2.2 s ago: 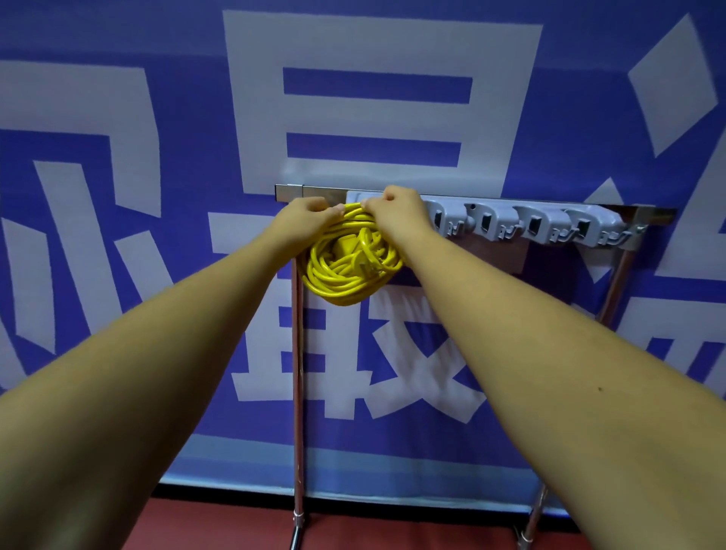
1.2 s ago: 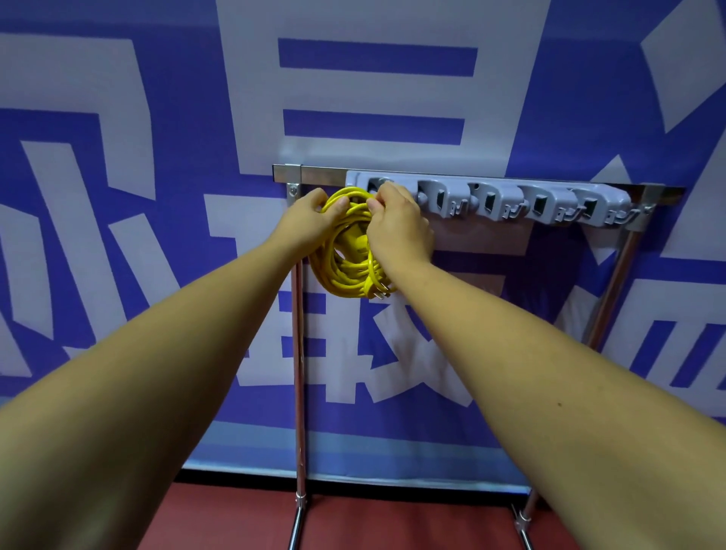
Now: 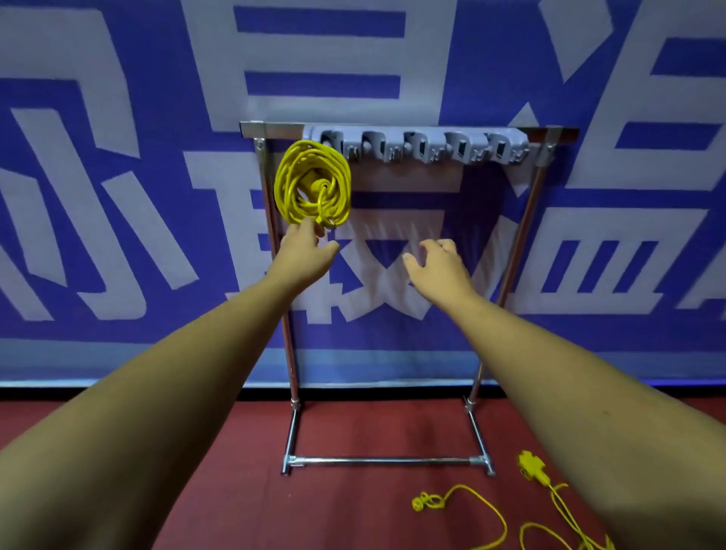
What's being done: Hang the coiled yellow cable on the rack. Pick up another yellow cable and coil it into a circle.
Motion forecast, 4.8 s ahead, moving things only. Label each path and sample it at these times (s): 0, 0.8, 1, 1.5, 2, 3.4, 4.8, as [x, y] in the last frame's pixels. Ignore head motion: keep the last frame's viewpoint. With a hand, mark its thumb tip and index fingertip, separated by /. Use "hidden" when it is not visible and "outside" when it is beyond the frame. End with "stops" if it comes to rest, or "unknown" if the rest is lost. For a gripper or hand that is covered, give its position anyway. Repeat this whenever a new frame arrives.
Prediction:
long yellow extension cable with socket: [544, 505] [544, 505] [544, 505] [491, 480] [481, 454] [460, 517] [474, 524]
left hand: [339, 241]/[324, 236] [433, 470]/[427, 471] [426, 490]/[419, 491] [428, 516]/[423, 501] [419, 490]/[418, 486] [401, 447]/[411, 441] [403, 450]/[402, 452]
right hand: [406, 254]/[420, 250] [491, 472]/[501, 476] [478, 501]/[486, 502] [436, 517]/[435, 501] [434, 491]/[432, 494] [422, 457]/[421, 443] [452, 436]/[448, 443]

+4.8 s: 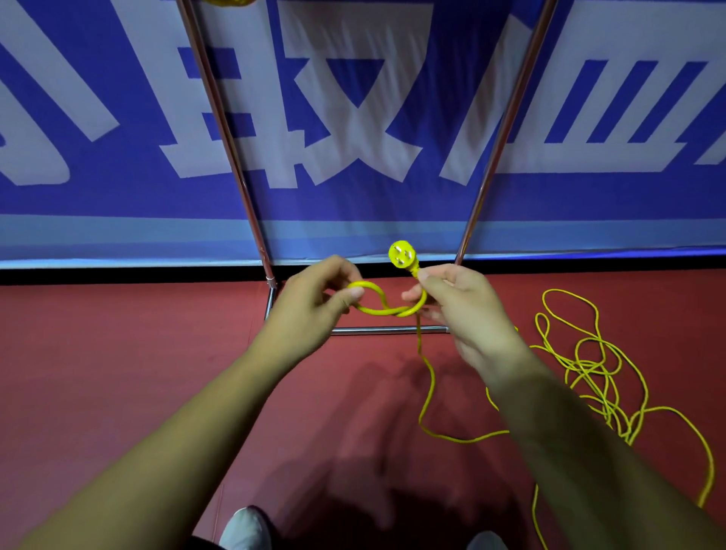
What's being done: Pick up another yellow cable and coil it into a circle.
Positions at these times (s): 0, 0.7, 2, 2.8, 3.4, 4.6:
long yellow extension cable with socket: [415, 312] [386, 306] [399, 309] [426, 269] [418, 284] [364, 322]
left hand: [358, 286]/[356, 287] [362, 310]/[352, 297] [349, 302]/[333, 306] [364, 321]/[359, 348] [394, 336]/[418, 357] [322, 291]/[345, 265]
right hand: [419, 274]/[413, 282] [383, 317]/[380, 329] [408, 320]/[401, 318] [464, 271]/[449, 279] [441, 279]/[439, 298] [375, 348]/[365, 350]

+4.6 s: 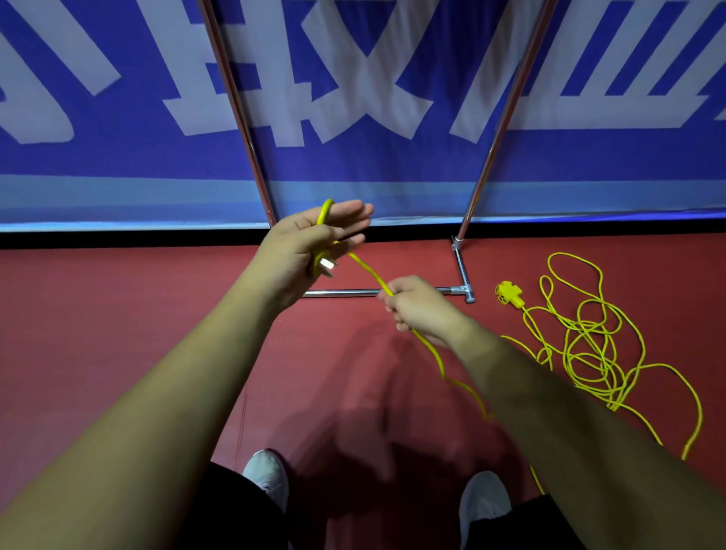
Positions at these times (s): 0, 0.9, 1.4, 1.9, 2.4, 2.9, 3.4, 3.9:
long yellow extension cable with socket: [374, 276] [391, 254] [379, 241] [381, 263] [397, 261] [383, 280] [378, 273] [401, 261]
left hand: [339, 238]/[360, 212] [385, 269]/[369, 300] [355, 253]/[331, 261] [356, 241]/[337, 256] [369, 277]/[373, 275] [372, 244]/[381, 271] [356, 240]/[368, 264] [375, 254]/[382, 270]
right hand: [386, 299]/[377, 300] [403, 254]/[399, 258] [379, 265]/[356, 251] [402, 256]/[401, 261] [428, 241]/[424, 236] [401, 267]/[389, 271] [406, 262]/[398, 263] [430, 238]/[421, 244]

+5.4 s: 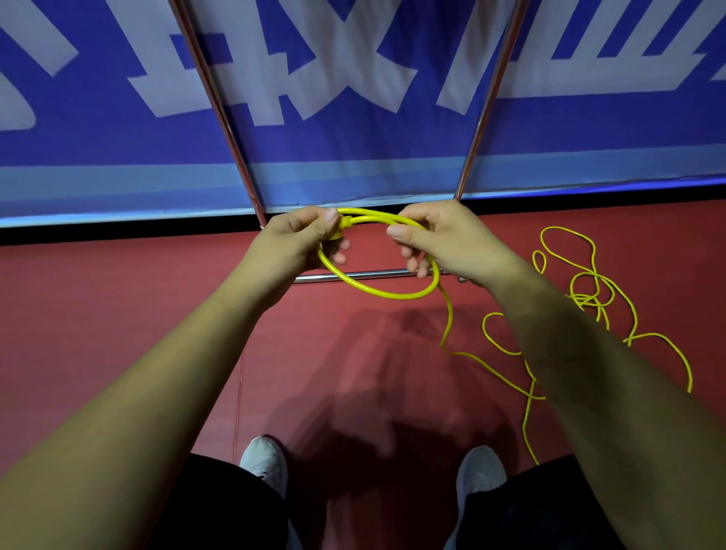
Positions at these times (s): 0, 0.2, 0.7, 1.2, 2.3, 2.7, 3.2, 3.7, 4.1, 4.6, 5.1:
long yellow extension cable with socket: [378, 253] [385, 247] [393, 286] [364, 230] [298, 195] [273, 234] [317, 255] [352, 264] [317, 217] [306, 212] [292, 206]
left hand: [336, 214]/[347, 228] [343, 222]/[358, 236] [378, 290]/[379, 299] [334, 192]/[338, 217] [270, 157]/[281, 159] [270, 172]/[281, 181] [322, 185]/[348, 243] [359, 240]/[351, 269] [284, 179]/[286, 207] [262, 158]/[280, 190] [263, 152]/[286, 183]
right hand: [388, 229]/[396, 242] [399, 215]/[396, 222] [377, 251]/[371, 253] [392, 234]/[403, 239] [408, 317]/[402, 322] [374, 312]/[367, 322] [365, 258]/[353, 248] [380, 229]/[386, 219] [417, 258]/[415, 259] [412, 272]/[410, 290] [373, 314]/[376, 324]

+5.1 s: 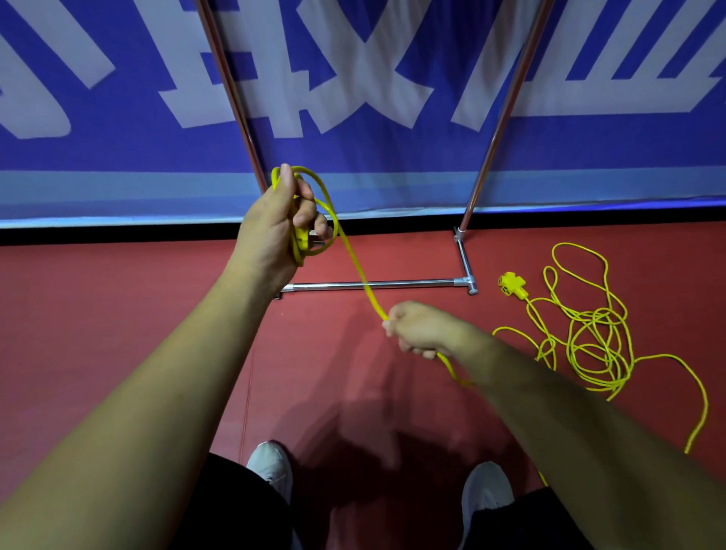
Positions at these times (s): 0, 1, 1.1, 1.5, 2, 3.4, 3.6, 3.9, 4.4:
long yellow extension cable with socket: [312, 218] [359, 298] [359, 284] [343, 246] [334, 242] [331, 273] [346, 279] [347, 281] [358, 281]
left hand: [288, 167]/[309, 196] [374, 273]/[348, 286] [369, 247]/[341, 270] [330, 201]/[334, 226] [300, 181]/[314, 212] [364, 226]/[361, 258] [379, 299]/[358, 288] [362, 246]/[354, 271] [360, 244]/[357, 254]
right hand: [384, 324]/[388, 334] [384, 256]/[400, 263] [399, 252]/[404, 257] [439, 254]/[435, 265] [430, 294]/[422, 302] [367, 295]/[356, 297] [377, 272]/[376, 275] [398, 269]/[411, 272] [417, 242]/[417, 266]

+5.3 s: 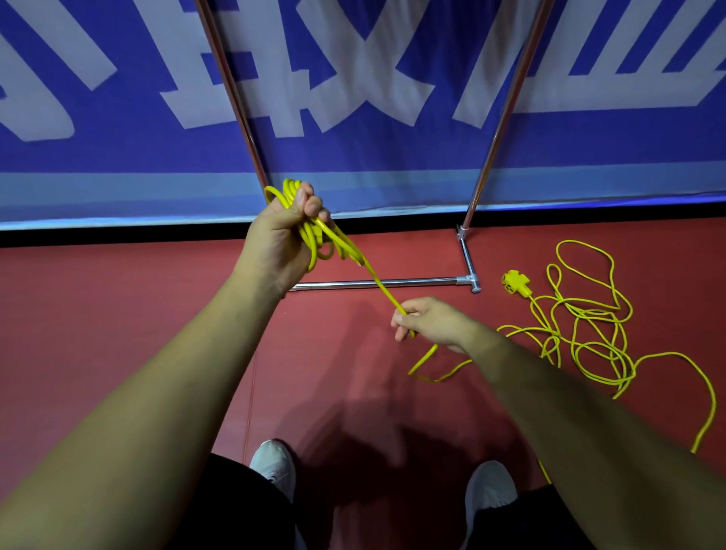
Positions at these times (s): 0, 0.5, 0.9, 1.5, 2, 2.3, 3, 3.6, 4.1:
long yellow extension cable with socket: [313, 227] [310, 221] [319, 238] [350, 276] [329, 258] [328, 257] [317, 224] [308, 223] [345, 289]
left hand: [312, 189]/[312, 192] [318, 195]/[325, 194] [345, 250]/[344, 253] [382, 289]/[350, 295] [335, 222]/[327, 237] [333, 218]/[322, 233] [295, 187]/[294, 199] [315, 203]/[327, 199] [376, 267]/[364, 294]
right hand: [397, 318]/[394, 328] [383, 321]/[388, 329] [355, 335]/[343, 343] [384, 267]/[390, 269] [407, 270]/[419, 272] [419, 257]/[420, 270] [425, 302]/[428, 315] [362, 361]/[365, 370] [380, 270]/[388, 286]

